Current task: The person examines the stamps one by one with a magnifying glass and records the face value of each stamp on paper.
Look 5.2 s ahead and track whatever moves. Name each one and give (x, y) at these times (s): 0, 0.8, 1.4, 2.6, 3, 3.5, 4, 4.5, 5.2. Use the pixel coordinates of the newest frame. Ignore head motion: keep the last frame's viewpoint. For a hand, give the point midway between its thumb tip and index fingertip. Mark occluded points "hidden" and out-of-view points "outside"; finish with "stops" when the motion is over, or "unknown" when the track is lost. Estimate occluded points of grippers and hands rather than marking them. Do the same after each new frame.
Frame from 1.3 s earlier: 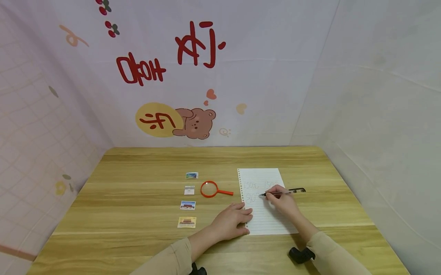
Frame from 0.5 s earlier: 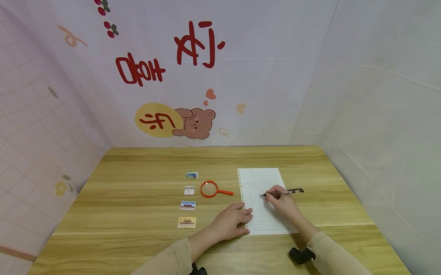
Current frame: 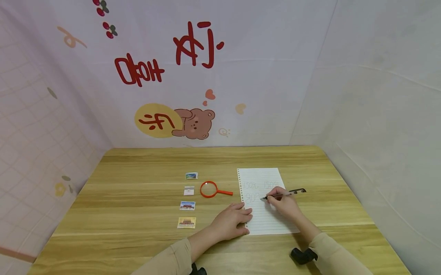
black and clear pen: (283, 195) (282, 194) (281, 195) (290, 196) (295, 195) (297, 197) (299, 195) (310, 198) (307, 199)
right hand: (269, 199) (267, 197) (266, 200) (277, 192) (283, 189) (292, 184) (299, 183) (304, 184) (301, 188)

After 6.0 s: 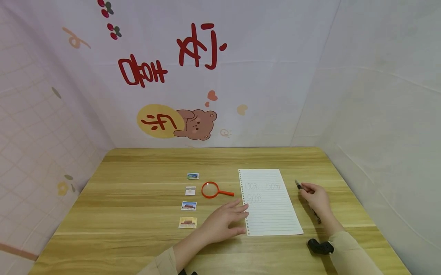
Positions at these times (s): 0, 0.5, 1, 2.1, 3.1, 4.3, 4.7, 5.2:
red magnifying glass: (216, 191) (216, 191) (216, 191) (216, 191) (211, 176) (202, 178) (201, 178) (205, 177)
left hand: (248, 224) (232, 215) (212, 204) (191, 185) (189, 176) stops
right hand: (303, 188) (291, 183) (254, 187) (226, 194) (220, 180) (210, 181) stops

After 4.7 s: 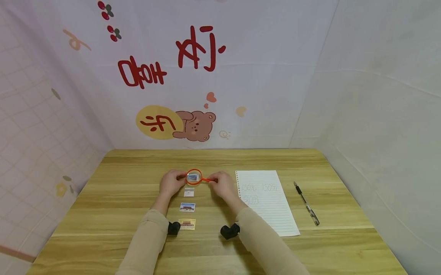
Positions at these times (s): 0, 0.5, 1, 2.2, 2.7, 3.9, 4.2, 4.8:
red magnifying glass: (200, 179) (203, 178) (208, 180) (213, 187) stops
left hand: (187, 178) (188, 178) (187, 178) (187, 178) (186, 177) (230, 195) (242, 205) (249, 219)
right hand: (209, 182) (212, 182) (216, 183) (223, 190) (232, 185) (294, 183) (301, 184) (307, 190)

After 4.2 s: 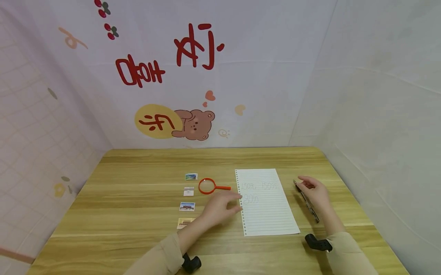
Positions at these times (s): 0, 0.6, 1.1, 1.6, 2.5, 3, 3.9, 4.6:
black and clear pen: (306, 202) (306, 202) (306, 202) (306, 201) (305, 199) (310, 189) (300, 190) (292, 192)
left hand: (242, 204) (249, 218) (250, 222) stops
right hand: (300, 182) (306, 187) (303, 189) (301, 190) (301, 184) (302, 178) (282, 188) (274, 195)

